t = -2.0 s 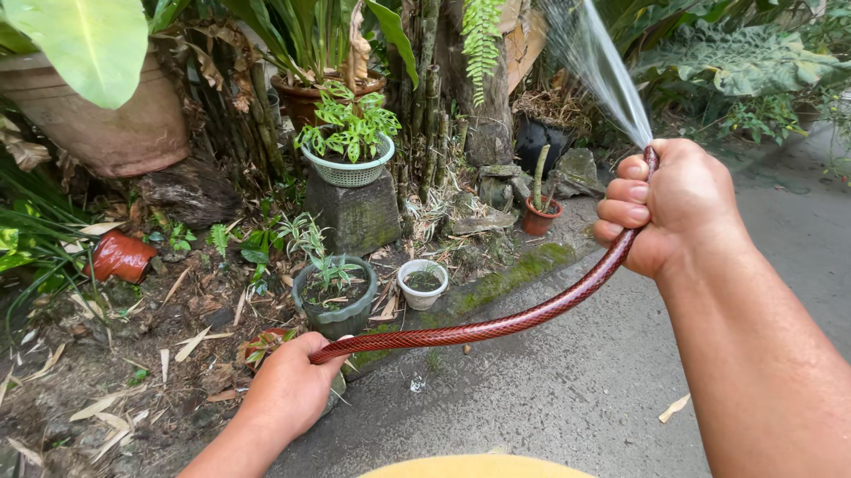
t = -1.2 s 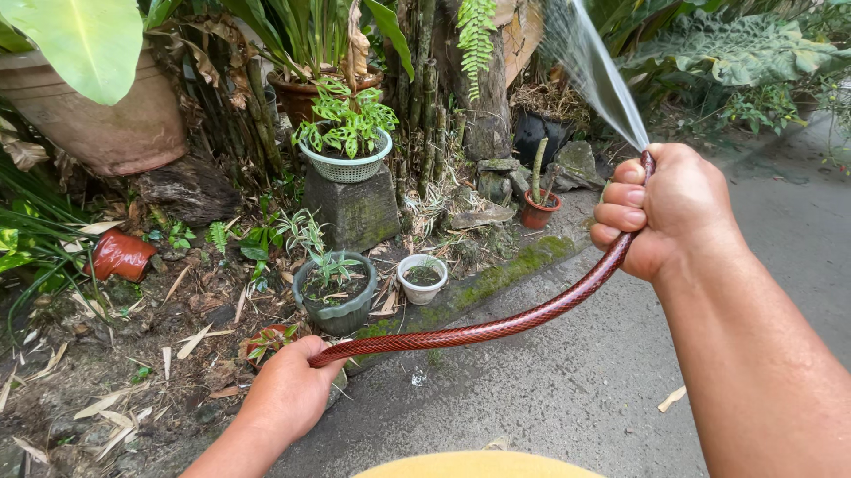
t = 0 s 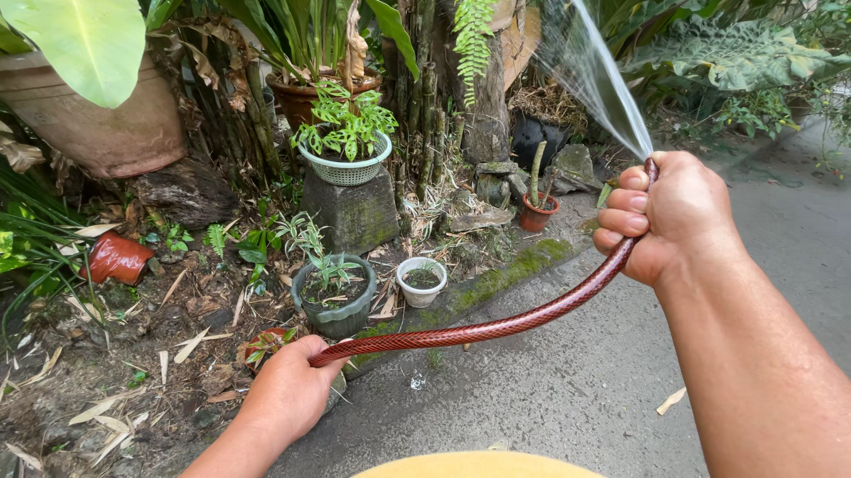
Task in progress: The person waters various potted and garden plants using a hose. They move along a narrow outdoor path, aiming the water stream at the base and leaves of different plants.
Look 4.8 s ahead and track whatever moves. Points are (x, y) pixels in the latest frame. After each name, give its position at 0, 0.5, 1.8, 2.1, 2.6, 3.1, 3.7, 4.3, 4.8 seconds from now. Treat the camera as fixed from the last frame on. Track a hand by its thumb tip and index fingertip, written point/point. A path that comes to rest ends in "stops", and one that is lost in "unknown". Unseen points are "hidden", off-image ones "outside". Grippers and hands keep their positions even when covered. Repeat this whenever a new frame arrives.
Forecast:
dark red garden hose: (503, 327) (495, 326) (506, 366) (491, 387) (473, 403) (408, 390) (395, 370) (396, 381) (396, 413)
left hand: (346, 361)/(336, 370) (344, 354)/(335, 364) (369, 370)/(353, 380) (365, 381)/(348, 390) (342, 389)/(326, 401) (256, 414)/(244, 428) (243, 419)/(235, 421) (244, 427)/(231, 446) (239, 454)/(229, 470)
right hand: (652, 165)/(646, 175) (648, 171)/(643, 179) (670, 270)/(664, 274) (641, 320)/(639, 325) (589, 296)/(592, 307) (487, 255)/(490, 264) (479, 220)/(481, 230) (474, 221)/(475, 234) (478, 268)/(477, 277)

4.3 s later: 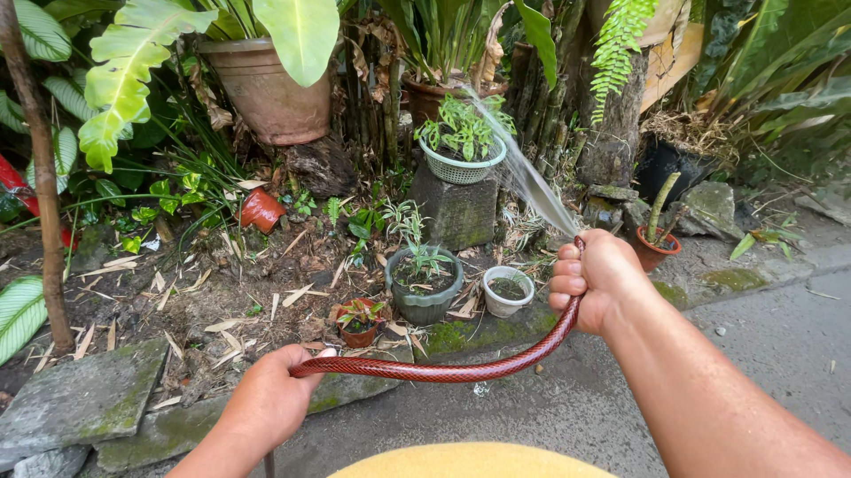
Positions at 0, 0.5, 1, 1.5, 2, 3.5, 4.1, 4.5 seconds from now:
dark red garden hose: (463, 373) (456, 403) (430, 410) (432, 376) (451, 340) (197, 349) (296, 430) (403, 371)
left hand: (326, 371)/(313, 383) (318, 392)/(308, 402) (291, 408)/(288, 410) (283, 405)/(275, 407) (311, 385)/(297, 399) (53, 466)/outside (165, 472)/outside (270, 409)/(251, 429)
right hand: (578, 239)/(577, 252) (570, 287)/(568, 296) (522, 248)/(525, 264) (511, 206)/(517, 221) (529, 173)/(536, 187) (305, 147)/(294, 167) (439, 337)/(436, 341) (567, 266)/(563, 278)

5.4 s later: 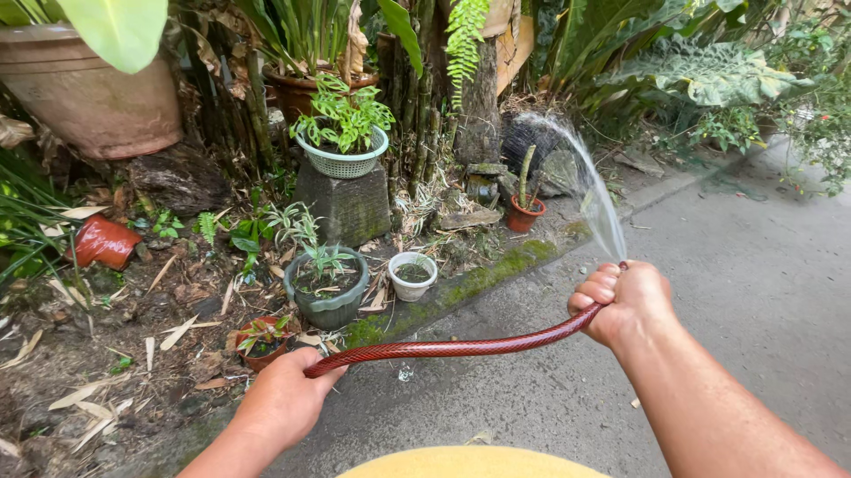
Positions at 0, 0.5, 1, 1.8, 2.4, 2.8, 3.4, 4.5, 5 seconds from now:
dark red garden hose: (468, 347) (489, 349) (490, 349) (499, 328) (492, 337) (490, 340) (486, 341) (460, 353) (457, 363)
left hand: (342, 369)/(328, 382) (365, 358)/(349, 371) (366, 357)/(353, 365) (377, 350)/(355, 364) (371, 360)/(351, 373) (367, 364)/(353, 378) (362, 361)/(348, 372) (344, 363)/(327, 369) (356, 375)/(333, 386)
right hand: (622, 266)/(618, 269) (638, 265)/(637, 273) (638, 269)/(636, 274) (670, 260)/(665, 265) (659, 275)/(654, 278) (654, 275)/(650, 277) (641, 263)/(642, 268) (598, 299)/(597, 301) (591, 319)/(589, 316)

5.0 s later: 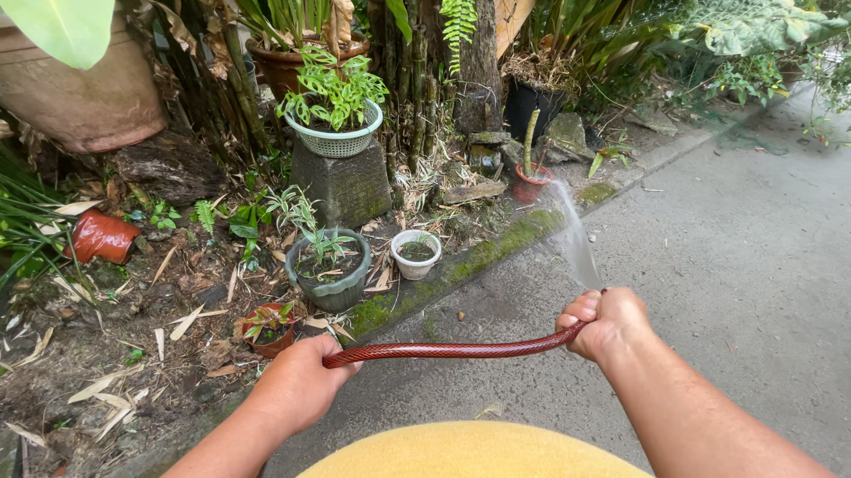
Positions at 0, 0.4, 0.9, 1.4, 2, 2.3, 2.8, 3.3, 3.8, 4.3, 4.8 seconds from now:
dark red garden hose: (463, 351) (470, 340) (484, 326) (495, 324) (506, 316) (513, 320) (525, 315) (562, 311) (504, 333) (483, 323) (483, 320)
left hand: (359, 367)/(337, 378) (360, 363)/(337, 374) (372, 354)/(349, 370) (381, 355)/(359, 365) (392, 352)/(368, 361) (399, 352)/(376, 362) (411, 351)/(384, 367) (436, 343)/(409, 356) (390, 360)/(367, 373) (362, 360)/(347, 371) (364, 357)/(346, 370)
right hand: (605, 300)/(602, 298) (612, 263)/(608, 266) (643, 243)/(638, 249) (664, 240)/(657, 249) (683, 245)/(675, 250) (687, 245)/(682, 250) (714, 244)/(706, 248) (764, 269)/(761, 270) (661, 261)/(662, 265) (623, 223)/(622, 230) (626, 218)/(626, 227)

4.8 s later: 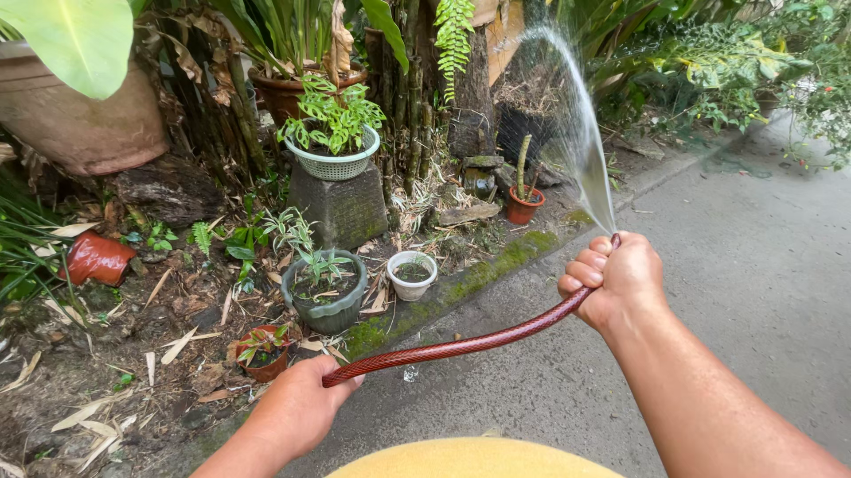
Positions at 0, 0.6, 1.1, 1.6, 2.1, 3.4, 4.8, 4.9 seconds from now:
dark red garden hose: (476, 344) (485, 358) (472, 358) (478, 355) (481, 356) (477, 358) (456, 337) (460, 333)
left hand: (358, 382)/(340, 396) (369, 382)/(359, 387) (359, 391)/(341, 405) (366, 385)/(348, 396) (370, 383)/(350, 397) (367, 384)/(353, 392) (336, 386)/(320, 400) (338, 388)/(323, 403)
right hand: (611, 243)/(611, 251) (629, 283)/(628, 290) (607, 281)/(604, 285) (614, 279)/(612, 283) (620, 281)/(618, 285) (617, 290)/(615, 292) (575, 201)/(574, 217) (578, 193)/(578, 211)

